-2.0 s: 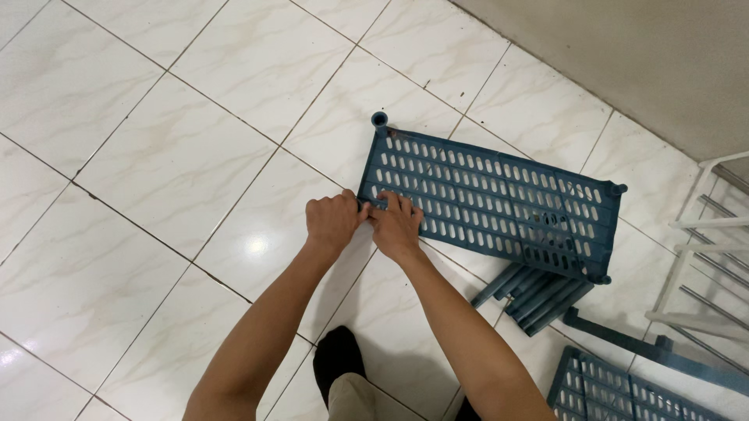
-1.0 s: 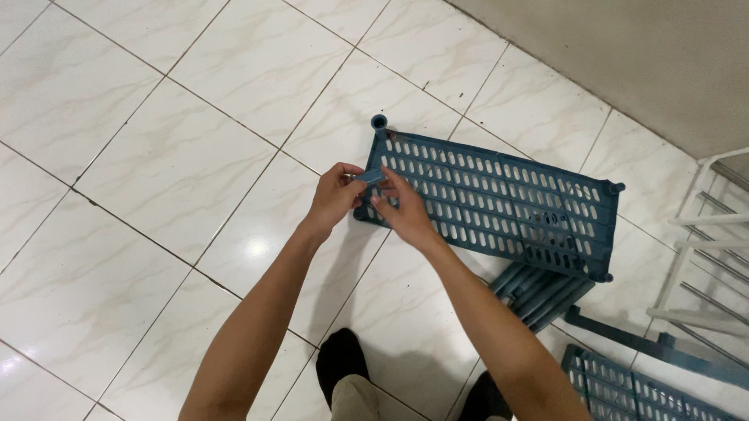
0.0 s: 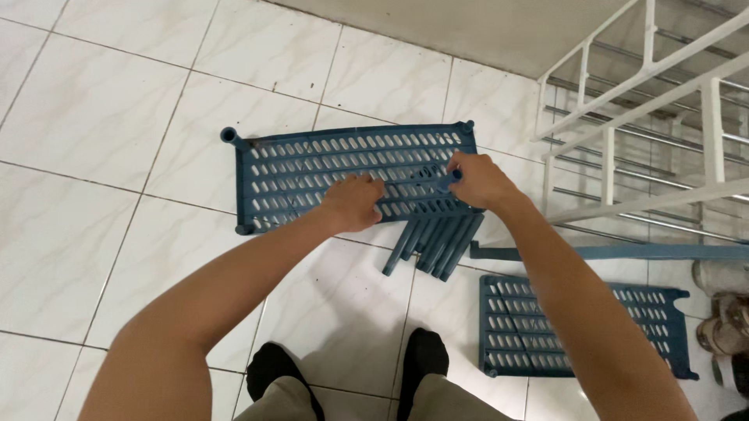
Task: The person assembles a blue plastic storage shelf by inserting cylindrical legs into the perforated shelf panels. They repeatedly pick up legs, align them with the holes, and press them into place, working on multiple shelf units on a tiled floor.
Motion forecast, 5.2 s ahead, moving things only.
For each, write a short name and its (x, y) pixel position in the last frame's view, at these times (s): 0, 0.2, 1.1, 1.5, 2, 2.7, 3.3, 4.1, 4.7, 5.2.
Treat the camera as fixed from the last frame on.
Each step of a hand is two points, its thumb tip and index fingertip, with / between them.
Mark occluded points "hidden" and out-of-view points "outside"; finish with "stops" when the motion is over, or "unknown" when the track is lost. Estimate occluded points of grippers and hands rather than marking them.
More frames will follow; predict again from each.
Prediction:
blue perforated shelf panel: (357, 177) (356, 175) (353, 154) (330, 152) (324, 147) (314, 157) (333, 162) stops
short blue plastic leg: (449, 179) (456, 192) (459, 182) (437, 174) (431, 173) hidden hidden (408, 182) stops
short blue plastic leg: (234, 139) (234, 139) (234, 139) (234, 139) (234, 139) (234, 139) (234, 139) (188, 156) (197, 156) (200, 159)
left hand: (376, 221)/(377, 195) (388, 233)/(396, 198) (390, 176)/(384, 166) (368, 170)/(361, 158) (361, 166)/(354, 157) (356, 188)/(355, 178) (370, 196)/(373, 185) (186, 168)/(175, 144) (193, 163)/(188, 143) (203, 158)/(185, 152)
right hand: (453, 188)/(451, 170) (463, 203)/(456, 188) (461, 192)/(459, 178) (438, 181)/(443, 169) (442, 186)/(438, 164) (438, 203)/(426, 171) (428, 191)/(417, 160) (232, 204)/(219, 165) (227, 211)/(209, 175) (230, 215)/(216, 183)

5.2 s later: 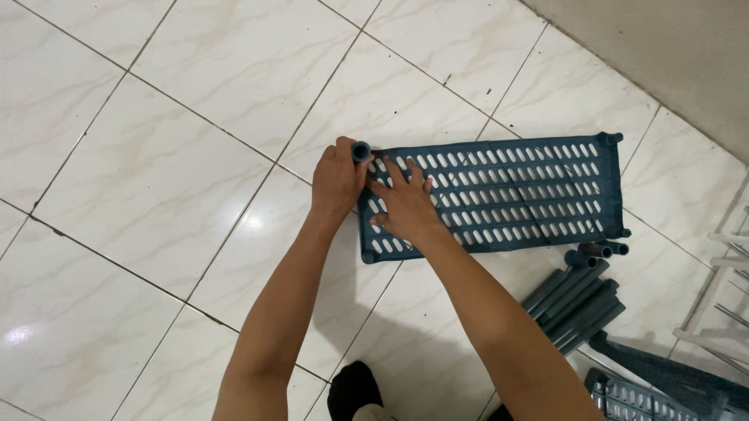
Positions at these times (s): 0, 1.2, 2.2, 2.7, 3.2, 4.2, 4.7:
left hand: (369, 157)/(353, 144) (366, 165)/(357, 147) (367, 166)/(369, 147) (381, 158)/(347, 156) (350, 163)/(349, 157) (369, 166)/(350, 156) (372, 162)/(355, 160)
right hand: (373, 226)/(367, 184) (369, 230)/(379, 171) (371, 229)/(371, 173) (371, 230)/(371, 176) (369, 230)/(371, 175) (371, 229)/(366, 175) (370, 228)/(364, 177)

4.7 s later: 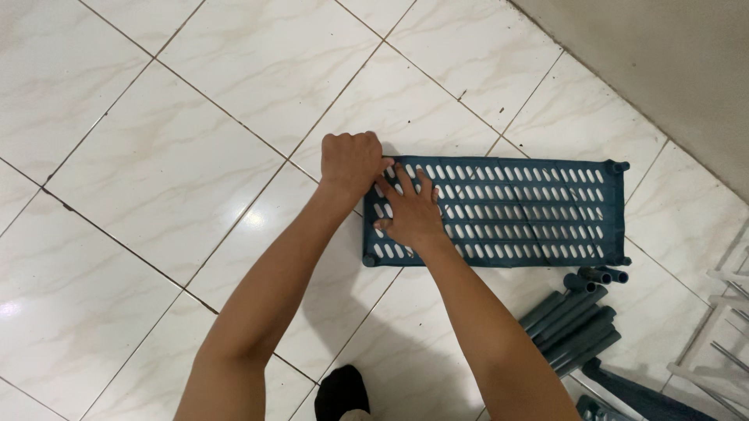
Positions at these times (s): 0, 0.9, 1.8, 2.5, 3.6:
short blue plastic leg: hidden hidden (431, 158) (638, 264) (570, 278)
left hand: (386, 164)/(369, 161) (387, 140)/(364, 162) (428, 174)/(408, 170) (627, 271)/(642, 253) (559, 284)/(568, 271)
right hand: (376, 229)/(376, 178) (375, 229)/(376, 177) (431, 188)/(425, 177) (618, 304)/(623, 290) (577, 341)/(572, 317)

